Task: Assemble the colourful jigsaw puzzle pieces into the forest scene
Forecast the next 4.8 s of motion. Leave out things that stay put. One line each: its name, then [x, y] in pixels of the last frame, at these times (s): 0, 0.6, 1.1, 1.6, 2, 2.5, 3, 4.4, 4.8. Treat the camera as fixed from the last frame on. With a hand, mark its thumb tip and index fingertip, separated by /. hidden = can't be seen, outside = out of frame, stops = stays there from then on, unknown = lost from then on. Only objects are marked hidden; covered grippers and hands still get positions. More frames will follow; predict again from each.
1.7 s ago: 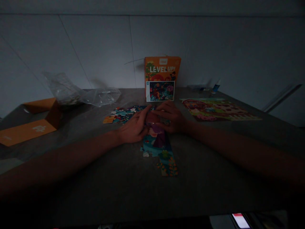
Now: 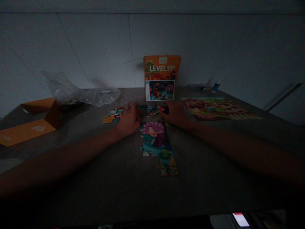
dark jigsaw piece with red flower: [162, 109] [156, 112] [152, 114] [150, 116] stops
left hand: [138, 117]/[138, 103] [146, 124]/[153, 107] [148, 121]/[151, 109] [153, 125]/[152, 110] [152, 126]/[155, 111] [151, 128]/[153, 107] [149, 127]/[152, 106] stops
right hand: [160, 111]/[163, 105] [154, 117]/[152, 107] [155, 119]/[151, 110] [157, 119]/[154, 118] [157, 121]/[155, 123] [156, 124]/[155, 124] [157, 123]/[154, 124] stops

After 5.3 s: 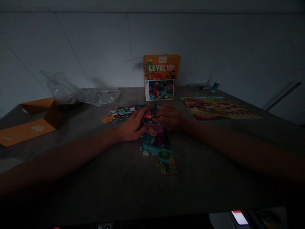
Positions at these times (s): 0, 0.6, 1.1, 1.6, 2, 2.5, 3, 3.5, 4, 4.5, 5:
dark jigsaw piece with red flower: [149, 116] [149, 116] [149, 117] [147, 115] [130, 102] hidden hidden hidden hidden hidden hidden
pink-red jigsaw piece: hidden hidden hidden hidden hidden hidden [159, 114] [157, 122] [156, 119] [153, 116] [149, 117]
left hand: [149, 125]/[152, 105] [149, 126]/[154, 107] [150, 127]/[154, 106] [148, 123]/[152, 108] [134, 108]/[137, 102] [143, 113]/[146, 106] [149, 124]/[157, 109] [151, 125]/[155, 117] [151, 126]/[154, 109] [150, 124]/[151, 107] [145, 114]/[146, 114]
right hand: [157, 121]/[155, 123] [157, 122]/[155, 124] [156, 123]/[155, 124] [157, 117]/[152, 116] [162, 109]/[164, 103] [162, 110]/[160, 105] [160, 111]/[157, 111] [156, 118]/[154, 118] [156, 118]/[150, 109] [158, 115]/[151, 109] [154, 120]/[148, 112]

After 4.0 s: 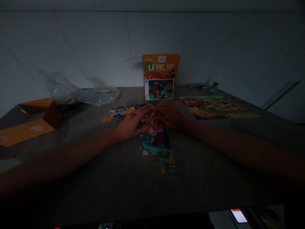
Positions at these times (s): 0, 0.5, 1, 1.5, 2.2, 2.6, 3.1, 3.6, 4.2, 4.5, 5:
pink-red jigsaw piece: [156, 118] [152, 116] [149, 117] [149, 117] [149, 116] [145, 116] [136, 112] hidden hidden hidden hidden
left hand: [150, 125]/[154, 109] [150, 124]/[151, 107] [144, 114]/[146, 114] [142, 115]/[145, 114] [148, 120]/[147, 116] [143, 114]/[144, 112] [133, 112]/[134, 108] [144, 119]/[148, 117] stops
right hand: [155, 117]/[150, 109] [158, 114]/[151, 108] [154, 120]/[148, 112] [154, 121]/[147, 113] [154, 121]/[152, 122] [158, 112]/[154, 114] [159, 112]/[159, 108] [158, 113]/[160, 111] [157, 114]/[156, 112] [157, 114]/[158, 113] [158, 114]/[160, 112]

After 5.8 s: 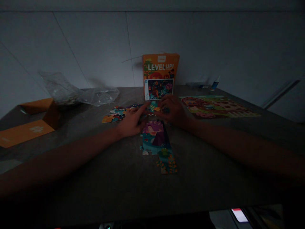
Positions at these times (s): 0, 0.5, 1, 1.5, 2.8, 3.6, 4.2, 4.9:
teal and orange leafy jigsaw piece: [154, 107] [153, 114] [152, 117] [151, 119] hidden hidden hidden hidden
orange and teal jigsaw piece: hidden hidden hidden hidden hidden [161, 105] [152, 110] [144, 106]
left hand: [145, 121]/[150, 103] [144, 123]/[153, 108] [148, 120]/[149, 116] [150, 122]/[147, 119] [137, 114]/[134, 106] [138, 115]/[139, 109] [150, 119]/[150, 115] [144, 112]/[142, 116]
right hand: [155, 112]/[160, 109] [154, 117]/[155, 112] [156, 117]/[153, 116] [156, 117]/[150, 117] [159, 113]/[160, 105] [161, 108]/[162, 99] [154, 119]/[153, 111] [155, 121]/[148, 115]

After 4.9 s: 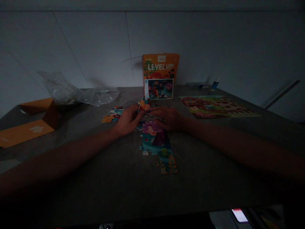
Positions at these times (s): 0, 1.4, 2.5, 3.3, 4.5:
orange and teal jigsaw piece: [144, 106] [144, 107] [136, 108] hidden hidden
purple patterned jigsaw piece: hidden hidden [162, 110] [155, 116] [154, 118]
left hand: [144, 111]/[142, 115] [143, 111]/[140, 117] [136, 111]/[134, 110] [150, 123]/[154, 109] [148, 120]/[150, 117]
right hand: [155, 121]/[148, 115] [156, 121]/[147, 118] [162, 111]/[160, 106] [158, 112]/[156, 108] [159, 122]/[150, 114]

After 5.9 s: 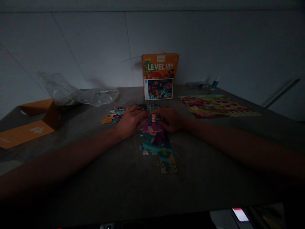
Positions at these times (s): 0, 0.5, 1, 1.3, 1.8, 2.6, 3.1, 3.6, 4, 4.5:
purple patterned jigsaw piece: [153, 118] [151, 113] [149, 113] [149, 113] [149, 113] hidden hidden hidden hidden hidden
dark navy jigsaw piece: hidden hidden [165, 109] [165, 108] [157, 113] [158, 111] [168, 106] hidden hidden hidden
blue jigsaw piece: hidden hidden hidden hidden hidden hidden [154, 110] [154, 110] [155, 112] [158, 103]
left hand: [148, 120]/[149, 116] [144, 115]/[146, 111] [143, 114]/[144, 111] [143, 114]/[145, 110] [146, 117]/[148, 113] [144, 115]/[147, 109] [140, 116]/[144, 111] [142, 119]/[147, 119] stops
right hand: [159, 122]/[149, 114] [161, 111]/[155, 102] [164, 111]/[166, 103] [162, 110]/[165, 100] [152, 120]/[151, 108] [154, 116]/[152, 108] [166, 107]/[167, 104] [155, 117]/[154, 110] [156, 117]/[154, 114] [162, 104]/[161, 99]

